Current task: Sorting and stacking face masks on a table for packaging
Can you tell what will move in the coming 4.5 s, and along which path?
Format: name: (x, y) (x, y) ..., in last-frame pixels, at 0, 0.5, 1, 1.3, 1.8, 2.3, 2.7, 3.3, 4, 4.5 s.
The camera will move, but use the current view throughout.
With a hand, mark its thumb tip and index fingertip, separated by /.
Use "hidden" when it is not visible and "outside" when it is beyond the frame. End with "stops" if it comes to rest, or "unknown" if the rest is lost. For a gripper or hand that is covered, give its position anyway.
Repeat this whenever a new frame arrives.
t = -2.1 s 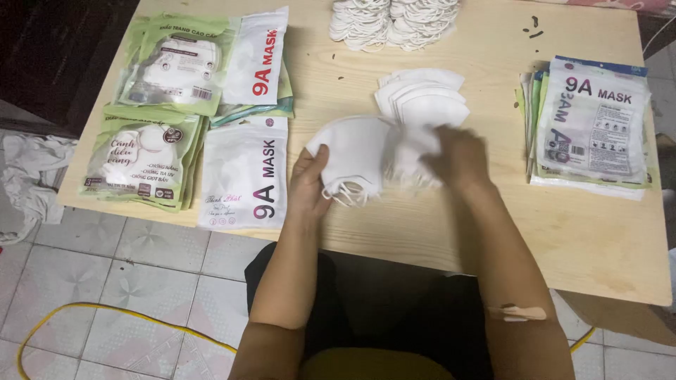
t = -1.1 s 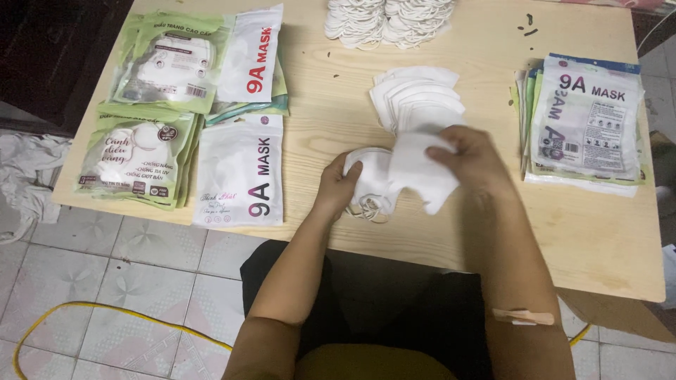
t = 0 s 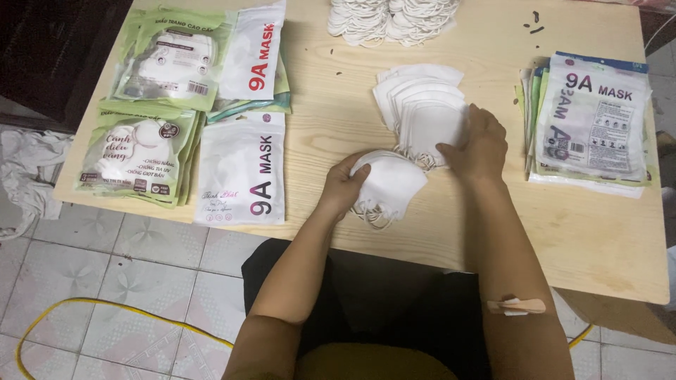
white folded face mask: (433, 133) (430, 136) (430, 136) (438, 129) (393, 173) (392, 178) hidden hidden hidden hidden
white folded face mask: hidden hidden hidden hidden (435, 123) (435, 123) (432, 131) (441, 127) (429, 132) (394, 161)
left hand: (370, 162)/(372, 150) (367, 161)/(371, 149) (365, 161)/(369, 149) (363, 161)/(364, 151) (365, 156)/(367, 151) (367, 165)/(367, 152) (369, 171)/(366, 143) (365, 171)/(375, 163) (353, 148)/(366, 159) (345, 142)/(364, 157)
right hand: (444, 146)/(473, 109) (453, 137)/(465, 119) (460, 131)/(462, 125) (473, 117)/(479, 115) (415, 157)/(419, 151) (410, 160)/(413, 158) (443, 146)/(470, 112) (481, 112)/(489, 111) (457, 122)/(465, 119) (425, 138)/(426, 125)

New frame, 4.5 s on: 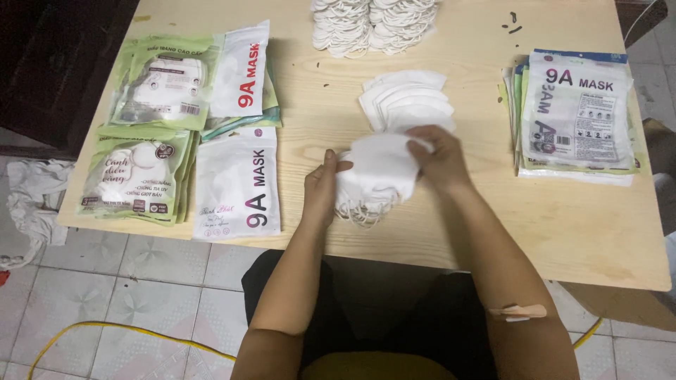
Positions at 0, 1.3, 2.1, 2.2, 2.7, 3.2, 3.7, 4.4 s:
stack of white face masks: (368, 190) (375, 191) (382, 184) (381, 186) (384, 191) (372, 184) (382, 164) (358, 200)
left hand: (332, 152)/(352, 165) (345, 157)/(362, 165) (342, 168)/(356, 153) (343, 169)/(358, 154) (333, 152)/(364, 166) (361, 179)/(360, 165) (350, 166)/(341, 146) (331, 158)/(352, 168)
right hand: (411, 142)/(410, 130) (394, 198)/(390, 175) (378, 200)/(383, 176) (377, 201)/(382, 179) (388, 191)/(393, 169) (413, 169)/(415, 142) (399, 174)/(413, 160) (373, 206)/(368, 191)

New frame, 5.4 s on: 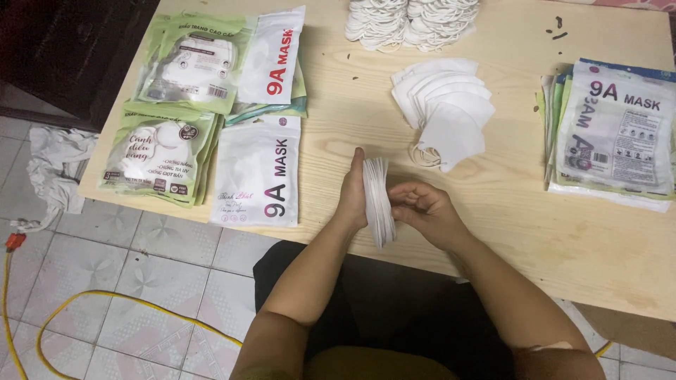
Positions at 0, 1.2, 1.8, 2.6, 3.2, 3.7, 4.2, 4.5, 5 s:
stack of white face masks: (378, 201) (390, 213) (391, 212) (390, 209) stops
left hand: (359, 152)/(374, 175) (377, 158)/(384, 179) (377, 157)/(382, 181) (376, 154)/(386, 176) (374, 155)/(388, 166) (374, 153)/(386, 163) (370, 151)/(382, 159) (373, 150)/(381, 160) (373, 152)/(386, 162)
right hand: (394, 211)/(390, 191) (410, 200)/(405, 190) (409, 198)/(401, 188) (401, 207)/(396, 187) (405, 202)/(398, 194) (402, 209)/(399, 194) (402, 198)/(407, 166) (402, 200)/(396, 185) (410, 194)/(402, 181)

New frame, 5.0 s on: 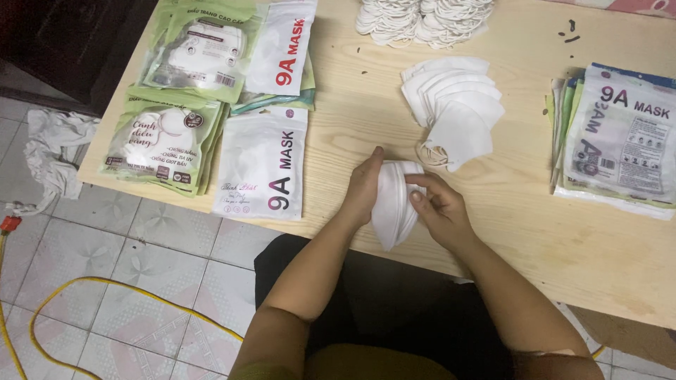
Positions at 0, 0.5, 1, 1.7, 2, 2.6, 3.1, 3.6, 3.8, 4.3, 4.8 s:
stack of white face masks: (396, 202) (397, 202) (396, 202) (397, 200) (421, 165) (414, 171) (386, 143) (350, 130) (343, 130) (303, 131) (379, 160)
white and clear 9A MASK pouch: (625, 133) (625, 133) (625, 133) (625, 133) (625, 133) (625, 133) (625, 133) (614, 134) (603, 138) (447, 201) (385, 210)
left hand: (382, 148)/(394, 159) (383, 149)/(391, 159) (383, 150)/(395, 160) (395, 158)/(393, 160) (399, 159)/(383, 149) (404, 195)/(398, 164) (390, 167)/(391, 157) (365, 153)/(365, 137) (358, 154)/(357, 137) (323, 146)/(325, 141) (375, 186)/(373, 166)
right hand: (418, 193)/(410, 179) (414, 191)/(406, 176) (413, 193)/(405, 180) (406, 199)/(423, 156) (442, 174)/(464, 144) (416, 192)/(427, 159) (533, 162)/(563, 162) (565, 171)/(570, 162) (569, 169)/(572, 190) (425, 160)/(427, 132) (407, 157)/(400, 157)

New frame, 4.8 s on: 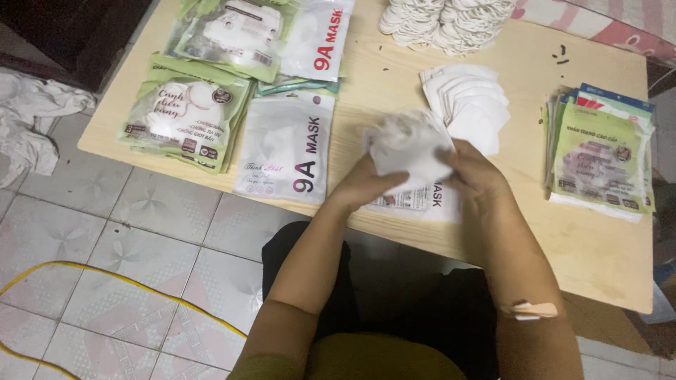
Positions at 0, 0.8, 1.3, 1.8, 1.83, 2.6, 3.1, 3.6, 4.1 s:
stack of white face masks: (410, 150) (536, 162) (510, 175) (448, 180) (447, 180) (455, 181) (453, 168) (441, 192) (428, 221)
white and clear 9A MASK pouch: (414, 196) (415, 173) (392, 163) (380, 157) (378, 156) (391, 145) (412, 143) (430, 189) (426, 226)
left hand: (409, 172)/(403, 155) (489, 204)/(467, 158) (427, 191)/(426, 181) (410, 175)/(409, 170) (409, 174)/(408, 170) (431, 186)/(427, 174) (454, 194)/(458, 169) (485, 243)/(488, 232) (405, 225)/(402, 215)
right hand: (437, 148)/(426, 149) (532, 172)/(533, 148) (500, 176)/(512, 151) (443, 192)/(449, 174) (443, 192)/(449, 174) (438, 187)/(441, 170) (449, 180)/(449, 166) (451, 193)/(450, 177) (453, 192)/(450, 175)

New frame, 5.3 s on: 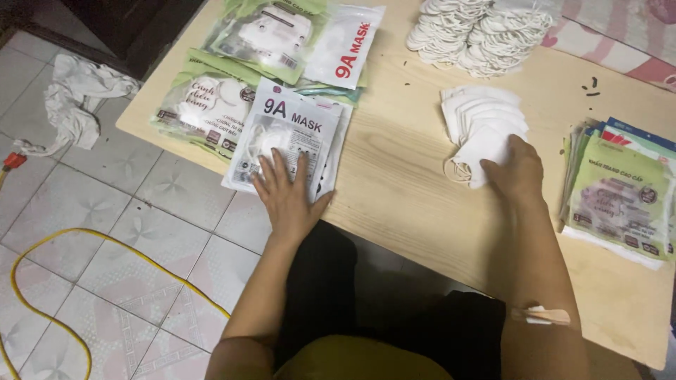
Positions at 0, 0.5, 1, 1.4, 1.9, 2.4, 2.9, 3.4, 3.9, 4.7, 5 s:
white folded face mask: (482, 156) (483, 160) (441, 169) (412, 147) (418, 154) (432, 144) (445, 164) (438, 163) (437, 154) hidden hidden
white folded face mask: hidden hidden (499, 140) (486, 146) (464, 181) (479, 178) (437, 194) (430, 182) (422, 171) hidden hidden
white folded face mask: hidden hidden hidden hidden hidden (462, 166) (462, 166) (469, 175) (472, 179) (437, 180) (436, 180)
left hand: (332, 195)/(302, 153) (341, 178)/(310, 142) (427, 161)/(431, 155) (413, 155)/(424, 151) (415, 157)/(420, 153) (401, 149)/(411, 144) (423, 163)/(431, 160) (408, 156)/(416, 154) (403, 150)/(412, 145) (416, 158)/(423, 155) (417, 157)/(424, 155)
right hand: (486, 162)/(513, 137) (499, 162)/(504, 157) (452, 180)/(455, 169) (490, 145)/(508, 125) (482, 181)/(488, 167) (503, 169)/(511, 166) (449, 182)/(455, 178) (467, 183)/(485, 163) (486, 171)/(491, 167) (502, 148)/(501, 133) (490, 148)/(507, 125)

